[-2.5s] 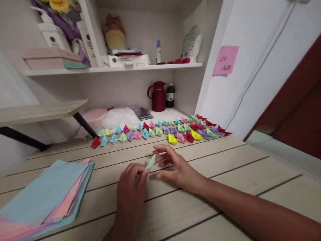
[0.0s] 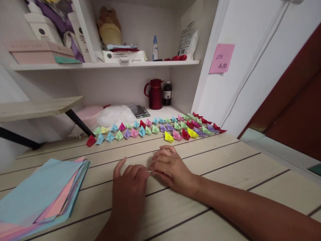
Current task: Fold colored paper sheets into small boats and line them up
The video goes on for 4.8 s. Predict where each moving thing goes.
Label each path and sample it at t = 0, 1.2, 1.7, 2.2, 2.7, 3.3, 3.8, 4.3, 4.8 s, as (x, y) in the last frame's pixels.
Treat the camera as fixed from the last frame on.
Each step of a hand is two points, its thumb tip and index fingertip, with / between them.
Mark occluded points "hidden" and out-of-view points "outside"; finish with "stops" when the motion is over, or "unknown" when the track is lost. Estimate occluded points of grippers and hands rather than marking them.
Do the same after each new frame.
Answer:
light green paper boat: (149, 171) (147, 169) (151, 168) (152, 167) (153, 166) (151, 166) (152, 166) (153, 164) (154, 166)
left hand: (147, 172)/(150, 175) (135, 160)/(142, 167) (145, 179)/(149, 170) (145, 178)/(149, 173) (146, 176)/(149, 179) (146, 175)/(147, 180) (148, 172)/(148, 179) (146, 173)/(149, 174) (149, 182)/(153, 170)
right hand: (151, 173)/(151, 173) (153, 167)/(155, 169) (156, 169)/(154, 166) (156, 168)/(154, 166) (160, 166)/(155, 157) (160, 164)/(156, 161) (161, 162)/(158, 167) (164, 161)/(158, 158) (161, 155)/(155, 153)

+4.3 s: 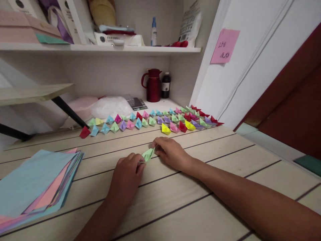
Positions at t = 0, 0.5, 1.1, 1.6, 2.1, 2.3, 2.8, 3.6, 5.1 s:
light green paper boat: (148, 155) (150, 157) (150, 158) (156, 161) (152, 159) (151, 159) (152, 158) (150, 160) (150, 161)
left hand: (141, 165)/(144, 166) (144, 173)/(149, 161) (151, 171)/(154, 167) (141, 161)/(150, 154) (147, 167)/(150, 165) (147, 165)/(150, 168) (146, 165)/(150, 161) (145, 165)/(147, 161) (131, 152)/(132, 153)
right hand: (159, 152)/(153, 149) (157, 146)/(151, 144) (151, 149)/(149, 152) (154, 145)/(149, 142) (154, 146)/(149, 143) (153, 147)/(149, 149) (154, 150)/(149, 150) (165, 168)/(165, 158) (165, 166)/(160, 163)

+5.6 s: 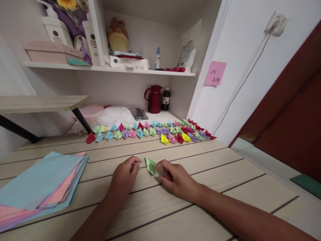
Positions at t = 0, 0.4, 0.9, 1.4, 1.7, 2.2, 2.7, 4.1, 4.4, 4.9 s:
left hand: (138, 164)/(141, 164) (140, 166)/(144, 166) (141, 167)/(145, 168) (143, 167)/(147, 169) (141, 167)/(146, 161) (147, 175)/(153, 164) (147, 177)/(151, 166) (149, 176)/(153, 175) stops
right hand: (161, 180)/(156, 172) (156, 178)/(155, 171) (158, 171)/(158, 175) (157, 178)/(157, 171) (168, 162)/(164, 157) (166, 161)/(162, 148) (159, 181)/(164, 168) (165, 172)/(162, 171) (164, 175)/(160, 171) (162, 184)/(159, 172)

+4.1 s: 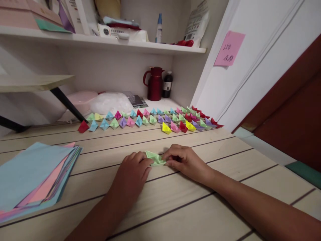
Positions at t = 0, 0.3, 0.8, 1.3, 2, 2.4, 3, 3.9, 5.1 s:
left hand: (148, 168)/(153, 167) (148, 170)/(153, 166) (147, 169)/(153, 167) (148, 167)/(152, 168) (135, 155)/(137, 149) (141, 159)/(143, 155) (144, 168)/(148, 152) (142, 169)/(149, 160) (142, 161)/(148, 155)
right hand: (166, 164)/(163, 163) (165, 166)/(161, 163) (162, 177)/(160, 164) (162, 177)/(158, 164) (162, 169)/(162, 171) (162, 163)/(161, 165) (167, 158)/(158, 147) (166, 165)/(160, 162) (161, 175)/(158, 168)

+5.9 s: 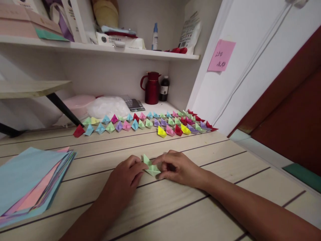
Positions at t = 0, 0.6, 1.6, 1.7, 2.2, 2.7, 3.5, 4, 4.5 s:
light green paper boat: (151, 167) (151, 168) (151, 156) (151, 152) (148, 126) (152, 133) (155, 133) stops
left hand: (141, 172)/(149, 171) (143, 174)/(149, 173) (129, 157)/(134, 157) (127, 156)/(131, 156) (130, 157)/(132, 161) (131, 159)/(134, 162) (132, 160)/(134, 166) stops
right hand: (157, 181)/(153, 167) (155, 190)/(158, 177) (155, 164)/(158, 166) (154, 159)/(157, 161) (153, 129)/(151, 131) (156, 134)/(154, 135) (159, 134)/(157, 136) (159, 135)/(156, 137) (160, 135)/(156, 133)

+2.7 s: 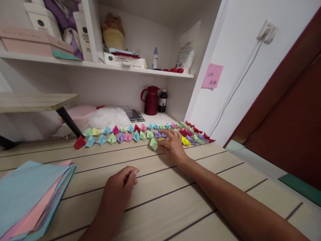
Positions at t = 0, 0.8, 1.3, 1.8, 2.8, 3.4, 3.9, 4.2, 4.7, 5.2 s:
left hand: (137, 172)/(139, 176) (138, 174)/(139, 180) (139, 174)/(140, 181) (139, 174)/(141, 181) (139, 174)/(140, 180) (135, 182)/(139, 185) (130, 186)/(133, 186) (132, 186)/(136, 187) (3, 210)/(24, 198) outside/(21, 205)
right hand: (159, 146)/(157, 147) (162, 146)/(160, 148) (162, 147)/(159, 148) (163, 147)/(159, 144) (164, 164)/(163, 166) (157, 176)/(151, 175) (158, 175)/(156, 172) stops

